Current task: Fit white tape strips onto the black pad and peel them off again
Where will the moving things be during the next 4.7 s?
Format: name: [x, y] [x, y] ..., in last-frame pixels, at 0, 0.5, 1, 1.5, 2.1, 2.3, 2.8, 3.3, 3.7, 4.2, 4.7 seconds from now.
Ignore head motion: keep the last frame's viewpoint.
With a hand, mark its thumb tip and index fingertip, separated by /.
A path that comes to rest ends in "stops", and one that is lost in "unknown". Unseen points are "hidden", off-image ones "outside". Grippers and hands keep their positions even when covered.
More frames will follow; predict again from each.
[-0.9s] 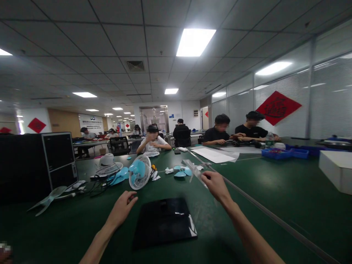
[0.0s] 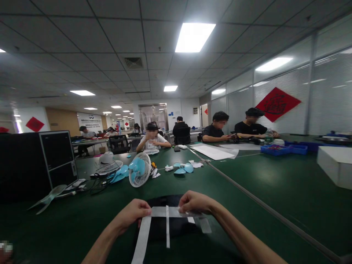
white tape strips: [167, 212] [164, 221] stops
left hand: [153, 211]/[152, 216] [151, 223]/[147, 225] [150, 224]/[147, 225] [149, 223]/[147, 225] [148, 226]/[147, 224] [148, 225]/[156, 222] [149, 226]/[162, 224] [150, 226]/[163, 225] [151, 225]/[163, 224] [146, 229]/[153, 226] [143, 230]/[146, 229]
right hand: [182, 213]/[181, 213] [179, 219]/[178, 217] [180, 220]/[178, 216] [191, 215]/[190, 215] [193, 219]/[189, 216] [193, 219]/[189, 215] [169, 225]/[164, 230] [168, 252]/[163, 239] [166, 229]/[166, 234] [182, 220]/[178, 222] [187, 222]/[183, 220]

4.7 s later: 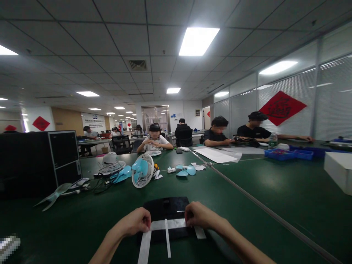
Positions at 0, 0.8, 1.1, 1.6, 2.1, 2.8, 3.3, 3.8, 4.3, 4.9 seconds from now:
black pad: [168, 219] [168, 218] [175, 210] [235, 200] [240, 204] [241, 202] [241, 202] [241, 202] [239, 203] [217, 190]
white tape strips: [166, 224] [167, 224] [170, 212] [227, 193] [228, 198] [230, 199] [227, 194] [207, 198] [203, 208] [203, 208]
left hand: [146, 231]/[149, 230] [124, 208]/[123, 208] stops
right hand: [190, 225]/[186, 223] [168, 207]/[168, 201] [178, 196]/[178, 194] [238, 187]/[240, 191] [243, 192]/[247, 195] [249, 211]/[250, 206] [242, 201]/[239, 194] [225, 216]/[216, 213] [241, 191]/[242, 191] [221, 176]/[221, 176]

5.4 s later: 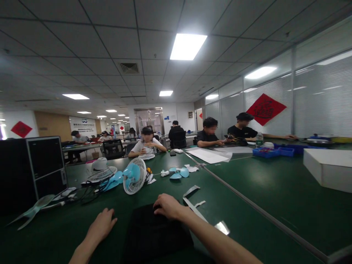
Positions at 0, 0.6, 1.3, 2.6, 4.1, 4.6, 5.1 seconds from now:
white tape strips: [195, 210] [195, 210] [198, 200] [156, 224] [156, 228] stops
left hand: [115, 218]/[114, 216] [116, 219]/[114, 215] [116, 219]/[115, 215] [143, 226]/[140, 230] [142, 230]/[151, 230] stops
right hand: [155, 213]/[154, 208] [158, 207]/[158, 200] [210, 205]/[209, 211] [177, 220]/[175, 222] [163, 238]/[156, 240] [163, 251]/[155, 248] [164, 250]/[161, 252]

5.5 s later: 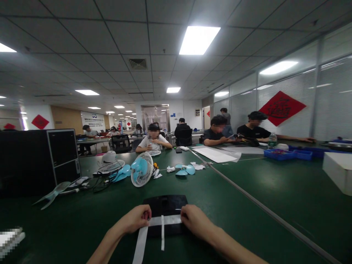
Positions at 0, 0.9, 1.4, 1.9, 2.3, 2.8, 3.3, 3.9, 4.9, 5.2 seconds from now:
black pad: [167, 216] [165, 216] [163, 217] [180, 204] [228, 197] [237, 202] stops
white tape strips: [163, 220] [163, 219] [162, 219] [172, 198] [221, 190] [226, 195] [228, 195] [225, 190] [200, 200] [200, 200]
left hand: [148, 224]/[150, 219] [141, 218]/[140, 208] [124, 207]/[123, 209] stops
right hand: [184, 217]/[181, 220] [181, 205]/[179, 202] [164, 202]/[162, 198] [182, 187]/[181, 186] [233, 184]/[233, 186] [241, 190]/[243, 191] [247, 206]/[255, 214] [243, 196]/[240, 191] [228, 191]/[227, 191] [240, 189]/[241, 191]

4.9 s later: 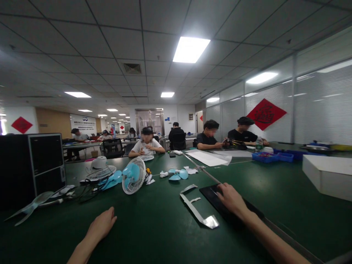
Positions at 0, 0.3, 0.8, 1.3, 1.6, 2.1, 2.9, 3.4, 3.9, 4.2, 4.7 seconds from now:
black pad: [228, 205] [227, 205] [210, 194] [160, 227] [156, 230] stops
white tape strips: [192, 208] [192, 208] [192, 208] [192, 208] [192, 208] [192, 208] [193, 200] [172, 182] [154, 221] [154, 231] [154, 235]
left hand: [114, 217]/[114, 219] [115, 217]/[114, 218] [115, 217]/[114, 217] [114, 217]/[113, 219] [115, 217]/[113, 219] [115, 218]/[113, 220] [115, 217]/[113, 219] [117, 201]/[118, 203] [137, 216]/[139, 225] [139, 233]/[138, 234] [139, 237]/[135, 238]
right hand: [219, 196]/[219, 195] [230, 193]/[232, 195] [213, 178]/[213, 178] [156, 207]/[155, 203] [153, 211]/[151, 209] [168, 208]/[170, 201] [206, 204]/[204, 206] [195, 193]/[195, 195] [183, 222]/[181, 222] [182, 224]/[179, 224] [181, 226]/[178, 226]

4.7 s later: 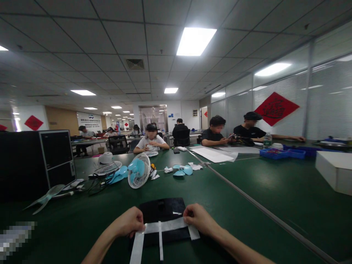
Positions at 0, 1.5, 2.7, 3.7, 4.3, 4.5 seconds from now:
black pad: [163, 221] [163, 221] [163, 221] [162, 222] [175, 206] [199, 191]
white tape strips: [160, 227] [159, 227] [160, 226] [159, 226] [168, 201] [192, 186]
left hand: [146, 228]/[142, 229] [153, 229]/[160, 232] [138, 237]/[144, 235] [117, 209]/[118, 209] [115, 209]/[115, 207] [116, 210]/[115, 207]
right hand: [186, 219]/[183, 219] [165, 247]/[161, 243] [186, 224]/[180, 225] [165, 206]/[161, 201] [177, 190]/[177, 189] [203, 179]/[203, 181]

